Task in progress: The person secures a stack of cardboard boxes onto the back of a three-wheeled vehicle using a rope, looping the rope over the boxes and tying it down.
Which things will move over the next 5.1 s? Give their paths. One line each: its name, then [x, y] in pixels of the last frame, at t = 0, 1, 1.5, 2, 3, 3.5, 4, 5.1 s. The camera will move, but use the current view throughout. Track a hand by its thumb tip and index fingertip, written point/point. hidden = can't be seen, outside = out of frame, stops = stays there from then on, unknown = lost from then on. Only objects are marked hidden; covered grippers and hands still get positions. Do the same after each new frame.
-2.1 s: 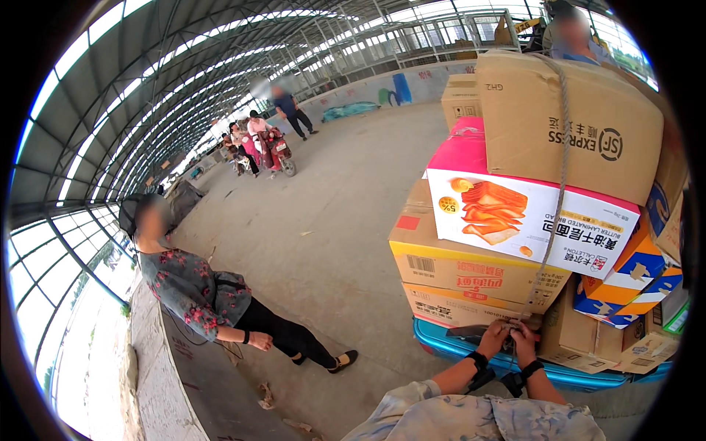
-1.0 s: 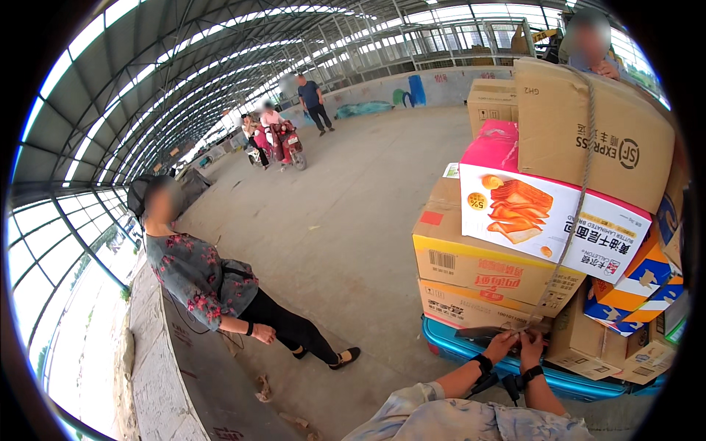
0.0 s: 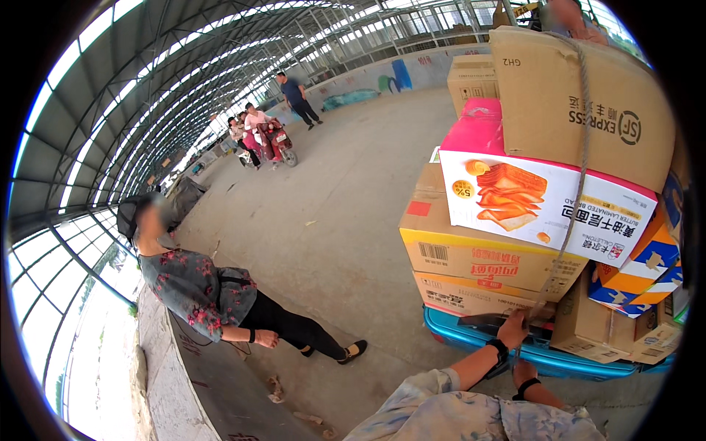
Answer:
grey twisted rope: [564, 247] [524, 261] [529, 270] [530, 241] [536, 222] [546, 231] [539, 274] [533, 234]
left hand: [526, 328]/[523, 317] [522, 335]/[519, 324] [521, 330]/[514, 326] [515, 352]/[517, 323] [517, 316]/[517, 309] [513, 328]/[515, 318] [511, 314]/[515, 314] [510, 312]/[512, 302]
right hand: [516, 366]/[518, 363] [511, 377]/[512, 378] [528, 369]/[524, 386] [500, 391]/[499, 391] [526, 318]/[526, 313] [518, 327]/[523, 317] [516, 328]/[516, 323] [510, 313]/[515, 308]

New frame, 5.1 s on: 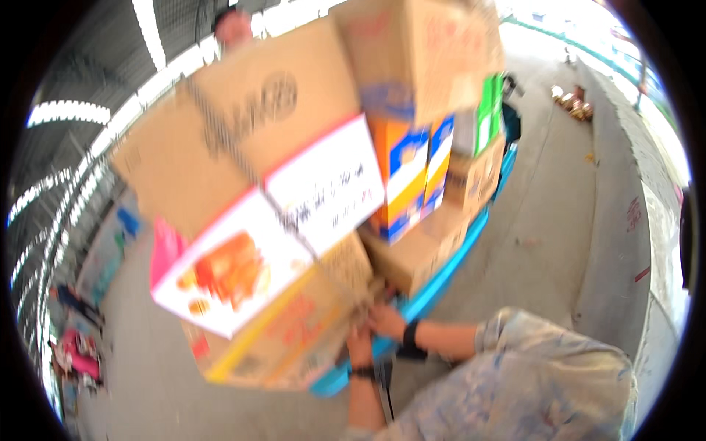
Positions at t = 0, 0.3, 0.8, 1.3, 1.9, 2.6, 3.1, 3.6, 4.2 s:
grey twisted rope: [314, 256] [328, 242] [346, 261] [292, 291] [281, 300] [311, 260] [315, 248] [497, 192] [556, 145]
left hand: [365, 320]/[358, 313] [378, 317]/[377, 320] [383, 313]/[378, 315] [376, 317]/[361, 316] [384, 314]/[381, 313] [403, 308]/[406, 303] [395, 326]/[397, 322] [523, 135]/[517, 95] [487, 95]/[479, 53]
right hand: [366, 321]/[365, 314] [376, 313]/[387, 314] [400, 323]/[405, 319] [419, 339]/[419, 336] [495, 64]/[491, 26] [370, 5]/outside [354, 23]/[353, 25] outside/[478, 8] [608, 130]/[616, 145]

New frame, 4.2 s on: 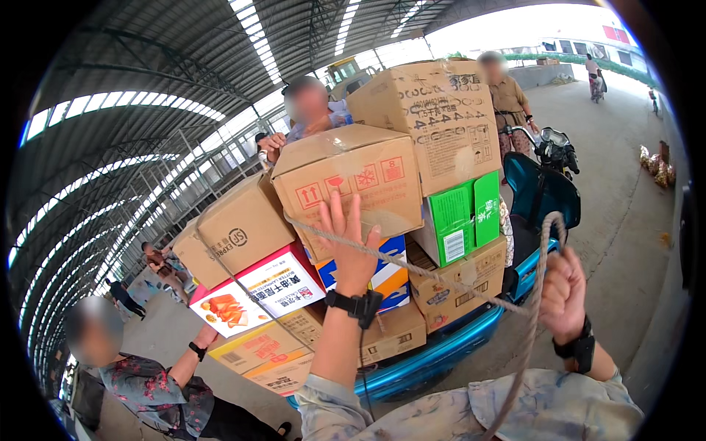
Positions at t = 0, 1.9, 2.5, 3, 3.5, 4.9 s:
grey twisted rope: [441, 280] [377, 229] [372, 314] [348, 323] [331, 333] [364, 313]
left hand: [376, 227]/[355, 193] [354, 208]/[361, 199] [416, 331]/[422, 339] [414, 348]/[415, 358] [408, 357]/[409, 363] [404, 354]/[402, 353]
right hand: [568, 249]/[570, 274] [382, 254]/[377, 272] [433, 374]/[437, 373] [441, 357]/[439, 362] [409, 343]/[404, 338] [405, 347]/[398, 349]

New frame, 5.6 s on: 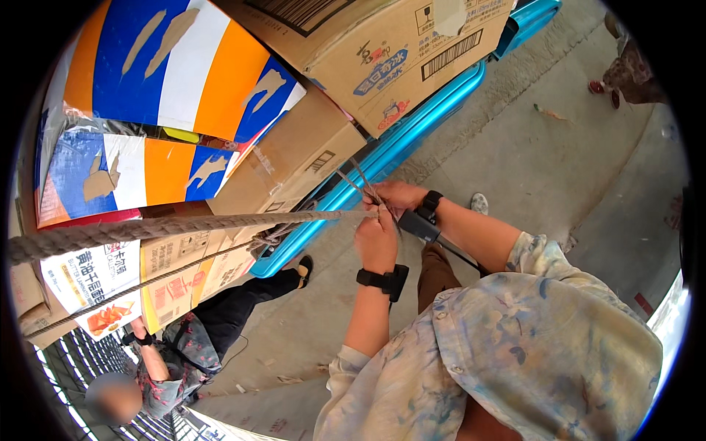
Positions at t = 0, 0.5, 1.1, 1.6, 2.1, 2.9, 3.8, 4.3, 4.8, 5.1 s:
grey twisted rope: [259, 218] [275, 154] [269, 136] [287, 93] [262, 55] [286, 89] [377, 35] [371, 43] [368, 121] [292, 86]
left hand: [384, 210]/[381, 211] [352, 180]/[355, 182] [359, 171]/[355, 164] [358, 163]/[344, 157] [352, 163]/[344, 156] [348, 163]/[346, 162] [361, 153]/[361, 157] [358, 163]/[355, 158] [356, 176]/[358, 170] [364, 170]/[355, 167]
right hand: [366, 190]/[367, 204] [418, 227]/[427, 239] [434, 237]/[442, 242] [368, 194]/[384, 194] [375, 236]/[382, 238] [367, 163]/[363, 151] [380, 142]/[375, 129] [368, 157]/[364, 138] [373, 173]/[371, 174] [370, 195]/[376, 196]

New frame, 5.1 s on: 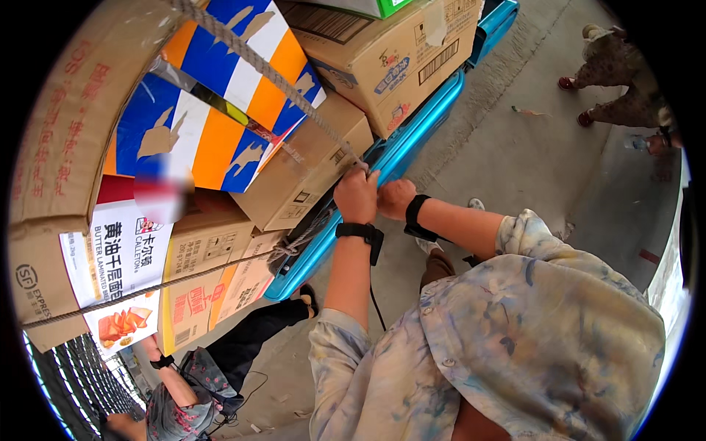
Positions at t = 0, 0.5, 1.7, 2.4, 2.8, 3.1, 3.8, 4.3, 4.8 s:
grey twisted rope: [303, 105] [311, 128] [312, 106] [320, 115] [316, 122] [327, 118] [386, 106] [401, 90] [270, 83]
left hand: [375, 173]/[366, 172] [357, 193]/[346, 183] [356, 171]/[351, 160] [356, 177]/[350, 170] [360, 177]/[353, 172] [363, 179]/[360, 172] [356, 174]/[357, 167] [374, 174]/[365, 163] [362, 202]/[359, 194]
right hand: [380, 200]/[385, 202] [391, 198]/[391, 196] [362, 151]/[360, 143] [370, 175]/[359, 167] [376, 182]/[363, 169] [371, 178]/[368, 165] [390, 178]/[391, 174] [391, 183]/[390, 180] [402, 190]/[401, 181]

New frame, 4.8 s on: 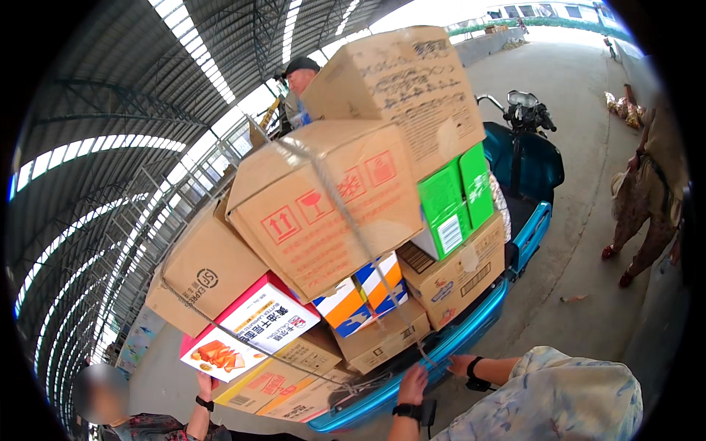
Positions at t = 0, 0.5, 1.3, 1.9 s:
grey twisted rope: [377, 268] [346, 274] stops
left hand: [418, 368]/[419, 364] [424, 440]/[424, 437] outside outside
right hand: [451, 367]/[453, 362] [567, 374]/[565, 362] [485, 391]/[482, 383] [479, 400]/[475, 392]

